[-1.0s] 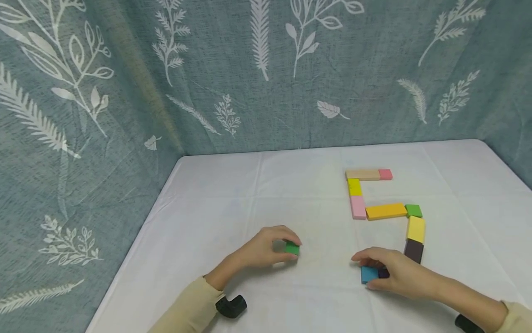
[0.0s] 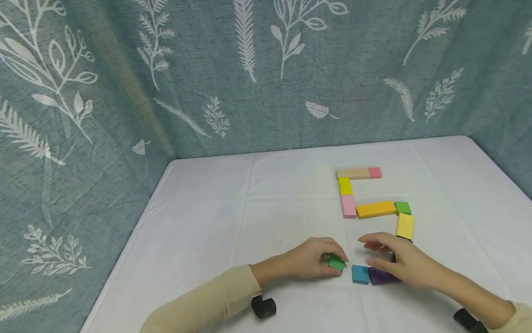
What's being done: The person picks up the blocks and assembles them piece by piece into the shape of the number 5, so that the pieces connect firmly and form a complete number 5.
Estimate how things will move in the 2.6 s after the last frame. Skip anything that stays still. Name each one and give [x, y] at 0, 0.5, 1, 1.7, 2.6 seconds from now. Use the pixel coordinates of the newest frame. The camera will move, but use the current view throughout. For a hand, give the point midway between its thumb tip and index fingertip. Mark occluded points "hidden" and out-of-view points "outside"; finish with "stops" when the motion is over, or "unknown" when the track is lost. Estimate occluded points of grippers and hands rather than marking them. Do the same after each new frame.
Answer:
left hand: [330, 265] [338, 265] [339, 265] [338, 255] [301, 217]
right hand: [348, 248] [363, 231] [370, 223] [373, 223] [381, 214]

